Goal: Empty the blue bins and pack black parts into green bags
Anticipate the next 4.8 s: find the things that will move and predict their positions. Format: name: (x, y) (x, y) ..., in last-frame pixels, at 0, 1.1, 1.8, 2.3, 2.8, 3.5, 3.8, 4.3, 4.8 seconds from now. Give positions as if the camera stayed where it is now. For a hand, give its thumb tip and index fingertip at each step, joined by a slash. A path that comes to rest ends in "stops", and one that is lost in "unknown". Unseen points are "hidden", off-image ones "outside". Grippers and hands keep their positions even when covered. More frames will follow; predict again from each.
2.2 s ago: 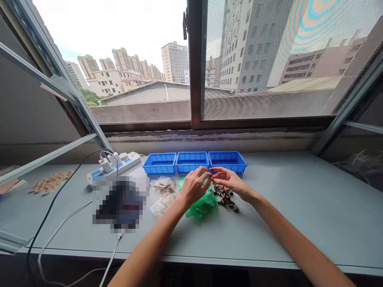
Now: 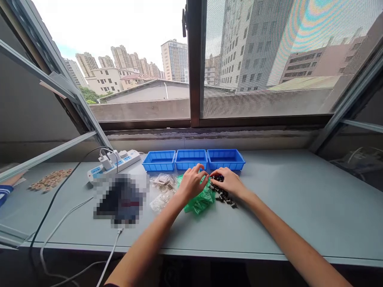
small black part: (211, 177) (209, 171) (215, 166) (224, 161) (227, 160) hidden hidden hidden hidden
left hand: (207, 176)/(206, 177) (207, 173)/(207, 170) (206, 171)/(206, 168) (206, 174)/(204, 175) stops
right hand: (212, 180)/(210, 178) (211, 174)/(209, 170) (214, 166)/(213, 166) (223, 160)/(222, 161) (229, 161)/(227, 160) (214, 179)/(215, 177) stops

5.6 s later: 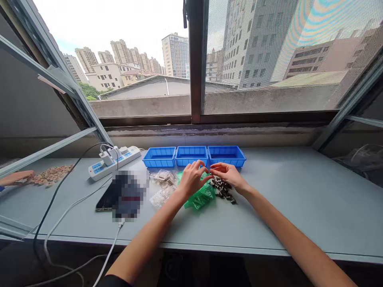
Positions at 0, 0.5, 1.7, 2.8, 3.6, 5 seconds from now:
small black part: (211, 170) (209, 168) (217, 163) (228, 156) hidden hidden
right hand: (209, 170)/(209, 169) (209, 171)/(207, 166) (215, 162)/(213, 163) (227, 155)/(227, 156) (212, 176)/(211, 176) (213, 176)/(211, 172)

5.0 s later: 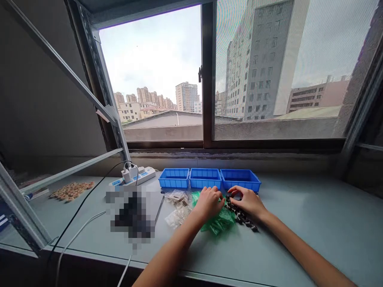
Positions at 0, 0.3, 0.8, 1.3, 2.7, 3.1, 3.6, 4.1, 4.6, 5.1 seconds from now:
small black part: (229, 196) (227, 191) (226, 191) (225, 190) (224, 186) stops
left hand: (224, 199)/(221, 200) (226, 195)/(223, 192) (225, 192)/(223, 193) (223, 191)/(221, 193) (222, 189)/(223, 186) (222, 188)/(222, 187) (223, 189)/(222, 187) (223, 197)/(222, 196) (222, 194)/(223, 194) (221, 193)/(223, 194)
right hand: (231, 198)/(228, 194) (228, 192)/(227, 188) (224, 192)/(225, 187) (224, 191)/(224, 190) (225, 187)/(223, 187) (224, 189)/(223, 187) (228, 184)/(225, 185) (228, 185)/(225, 186) (226, 186)/(224, 186) (225, 188)/(224, 186)

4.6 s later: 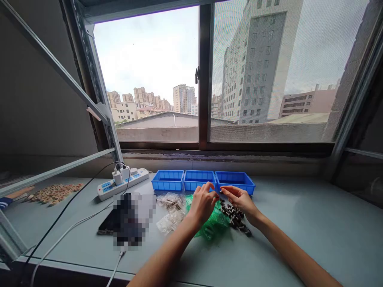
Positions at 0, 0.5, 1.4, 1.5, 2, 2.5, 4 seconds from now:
left hand: (217, 198)/(218, 198) (216, 197)/(218, 198) (216, 193)/(218, 190) (216, 193)/(218, 190) (219, 198)/(216, 193) (216, 197)/(215, 192) (212, 200)/(210, 200)

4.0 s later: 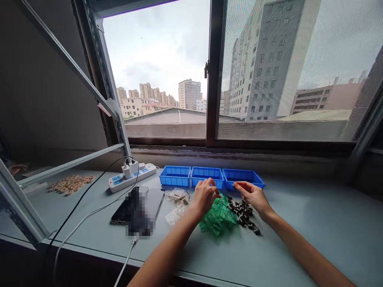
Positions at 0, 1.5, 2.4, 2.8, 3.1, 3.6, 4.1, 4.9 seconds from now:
small black part: hidden hidden hidden hidden (237, 198) (233, 194) (232, 192) (227, 187)
left hand: (219, 196)/(217, 196) (214, 183)/(213, 185) (220, 197)/(219, 198) (220, 200)/(219, 201) (222, 202)/(221, 202) (222, 203)/(221, 204) (224, 203)/(219, 203) (227, 195)/(225, 189)
right hand: (233, 184)/(232, 186) (245, 176)/(242, 177) (231, 199)/(230, 201) (239, 198)/(241, 199) (238, 198)/(236, 200) (234, 198)/(232, 193) (233, 197)/(229, 188) (231, 191)/(225, 183)

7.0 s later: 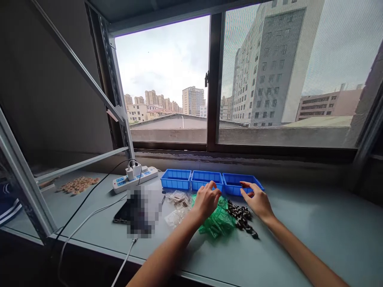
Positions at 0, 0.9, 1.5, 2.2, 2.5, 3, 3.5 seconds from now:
small black part: hidden hidden hidden (234, 201) (232, 195) (228, 190) (226, 189)
left hand: (219, 195)/(220, 195) (220, 195)/(219, 195) (222, 201)/(220, 203) (222, 204)/(221, 205) (223, 204)/(221, 204) (227, 197)/(224, 192) (225, 195)/(225, 191)
right hand: (241, 188)/(239, 183) (231, 205)/(230, 204) (232, 202)/(231, 198) (233, 203)/(233, 202) (231, 197)/(231, 195) (229, 193)/(226, 187) (228, 193)/(224, 189)

